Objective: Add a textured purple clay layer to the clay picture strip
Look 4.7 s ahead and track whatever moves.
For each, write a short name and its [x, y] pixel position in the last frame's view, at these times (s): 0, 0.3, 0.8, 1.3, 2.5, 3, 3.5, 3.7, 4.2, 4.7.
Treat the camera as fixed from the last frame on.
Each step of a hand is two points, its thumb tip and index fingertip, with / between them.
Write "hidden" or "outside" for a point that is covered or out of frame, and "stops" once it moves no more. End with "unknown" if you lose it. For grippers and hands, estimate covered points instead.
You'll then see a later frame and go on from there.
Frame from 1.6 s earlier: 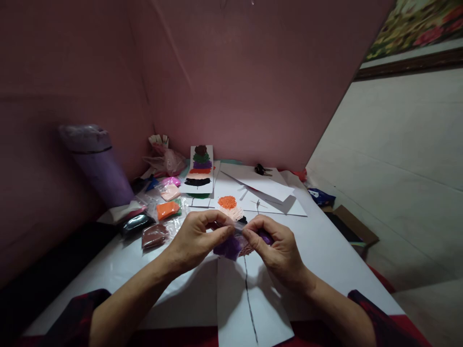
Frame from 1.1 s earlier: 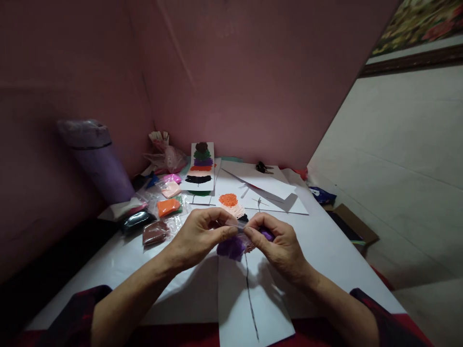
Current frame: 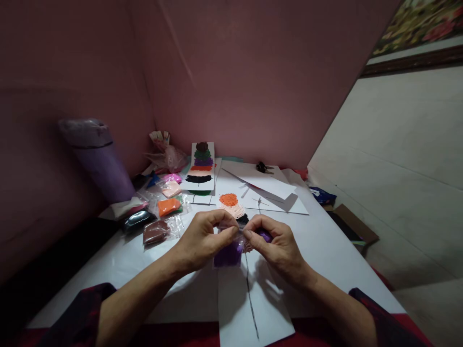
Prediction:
clear bag of purple clay: [229, 251] [236, 237] [235, 237] [235, 237] [232, 243] [227, 219] [169, 191] stops
small lump of purple clay: [265, 236] [272, 228] [272, 228] hidden [257, 242] [265, 225] [266, 225] [266, 225] [267, 224] [257, 222]
left hand: [240, 228]/[238, 235] [236, 219]/[231, 225] [239, 217]/[233, 224] [238, 217]/[232, 224] [237, 215]/[231, 223] [219, 200]/[216, 212] [165, 183]/[162, 180] [182, 197]/[178, 202] [170, 220]/[163, 220] [263, 212]/[257, 224]
right hand: [243, 231]/[247, 238] [251, 222]/[256, 228] [249, 220]/[254, 229] [251, 220]/[256, 229] [238, 240]/[245, 245] [247, 218]/[247, 216] [254, 208]/[251, 214] [262, 200]/[257, 216] [264, 201]/[255, 215] [247, 225]/[246, 219]

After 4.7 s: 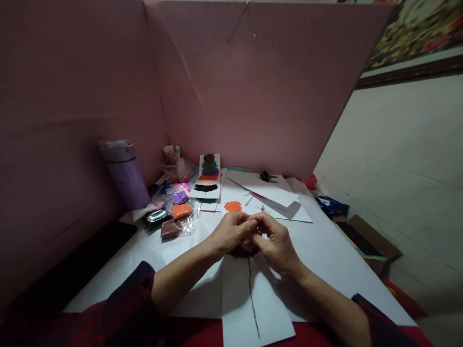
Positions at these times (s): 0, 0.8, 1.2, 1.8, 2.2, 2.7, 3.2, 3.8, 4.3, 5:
small lump of purple clay: [258, 226] [243, 224] [217, 207] [219, 207] [219, 207] [214, 203] [219, 207] [220, 208] [233, 210] [241, 222]
left hand: [263, 216]/[259, 229] [246, 213]/[244, 220] [222, 192]/[220, 206] [224, 195]/[228, 203] [226, 195]/[227, 201] [223, 199]/[218, 196] [231, 205]/[223, 197] [223, 195]/[228, 209] [236, 202]/[242, 217] [252, 227]/[246, 215]
right hand: [249, 229]/[248, 223] [251, 226]/[249, 224] [268, 214]/[264, 213] [268, 214]/[264, 213] [273, 213]/[269, 213] [273, 215]/[269, 215] [273, 215]/[270, 216] [272, 216]/[268, 215] [270, 217]/[265, 216] [268, 218]/[264, 218]

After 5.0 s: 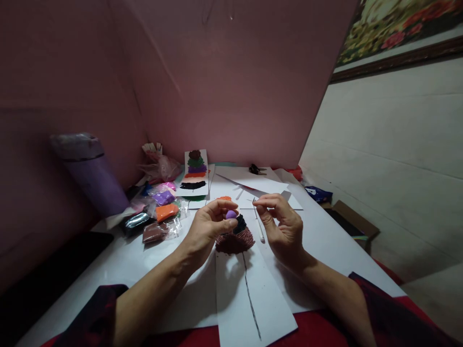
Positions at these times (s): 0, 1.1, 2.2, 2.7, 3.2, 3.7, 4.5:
small lump of purple clay: [231, 215] [220, 205] [228, 207] [225, 207] [230, 212] [232, 216] [214, 203]
left hand: [243, 219]/[236, 207] [225, 196]/[222, 209] [236, 205]/[232, 203] [235, 210]/[227, 198] [244, 217]/[233, 204] [246, 220]/[235, 211] [227, 205]/[217, 193]
right hand: [259, 207]/[255, 208] [259, 208]/[254, 208] [259, 209]/[254, 209] [259, 209]/[254, 210] [259, 209]/[254, 210] [259, 209]/[254, 209] [258, 209]/[263, 214]

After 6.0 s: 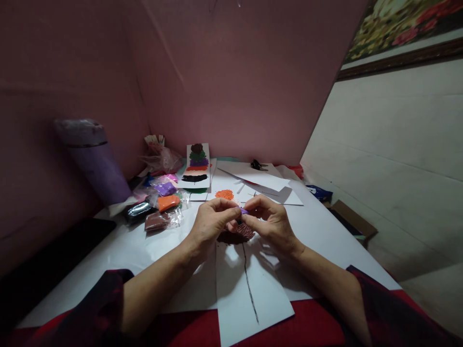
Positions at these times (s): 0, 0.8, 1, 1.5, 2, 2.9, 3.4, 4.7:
small lump of purple clay: [243, 211] [241, 207] [240, 208] [240, 207] [242, 205] [238, 203] [241, 202] [240, 200]
left hand: [245, 209]/[238, 210] [244, 205]/[243, 204] [245, 206]/[241, 210] [239, 206]/[234, 209] [244, 204]/[237, 200] [228, 200]/[225, 202] [244, 202]/[236, 197] [241, 199]/[234, 195]
right hand: [241, 214]/[246, 213] [245, 200]/[240, 205] [237, 213]/[238, 206] [244, 207]/[250, 208] [247, 198]/[244, 203] [248, 203]/[254, 203] [243, 206]/[244, 201] [247, 198]/[246, 198]

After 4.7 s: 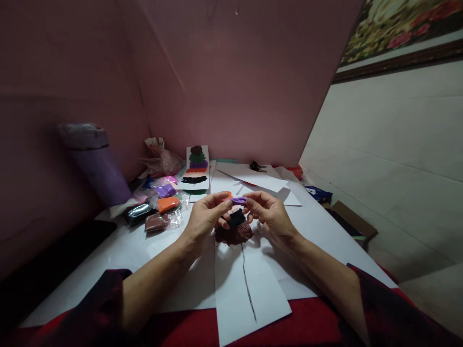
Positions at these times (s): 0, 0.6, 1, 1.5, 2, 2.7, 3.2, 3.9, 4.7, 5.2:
left hand: [239, 200]/[233, 196] [231, 200]/[227, 203] [229, 194]/[224, 191] [242, 207]/[236, 211] [239, 202]/[234, 197] [248, 210]/[239, 211] [235, 199]/[231, 196] [241, 205]/[233, 210] [248, 210]/[240, 211] [245, 211]/[239, 213]
right hand: [245, 199]/[244, 199] [245, 202]/[248, 203] [247, 197]/[247, 197] [239, 208]/[241, 208] [243, 203]/[243, 200] [240, 209]/[241, 208] [248, 196]/[248, 198] [241, 206]/[246, 208] [237, 210]/[238, 206] [237, 209]/[238, 209]

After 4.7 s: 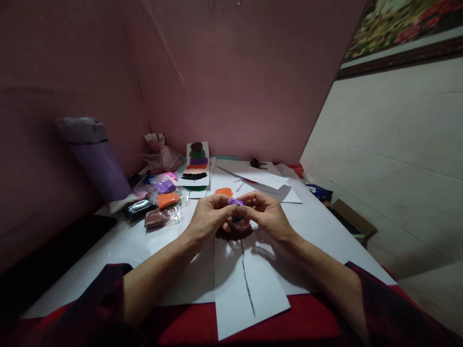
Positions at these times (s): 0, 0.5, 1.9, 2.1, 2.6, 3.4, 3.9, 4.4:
left hand: [248, 206]/[240, 207] [245, 207]/[238, 209] [229, 195]/[225, 202] [232, 195]/[228, 195] [244, 206]/[239, 205] [227, 195]/[223, 194] [242, 202]/[239, 199] [234, 199]/[230, 201]
right hand: [237, 206]/[237, 202] [236, 205]/[237, 205] [246, 197]/[247, 200] [247, 194]/[247, 196] [237, 206]/[239, 202] [249, 193]/[252, 195] [239, 205]/[238, 199] [242, 202]/[244, 202]

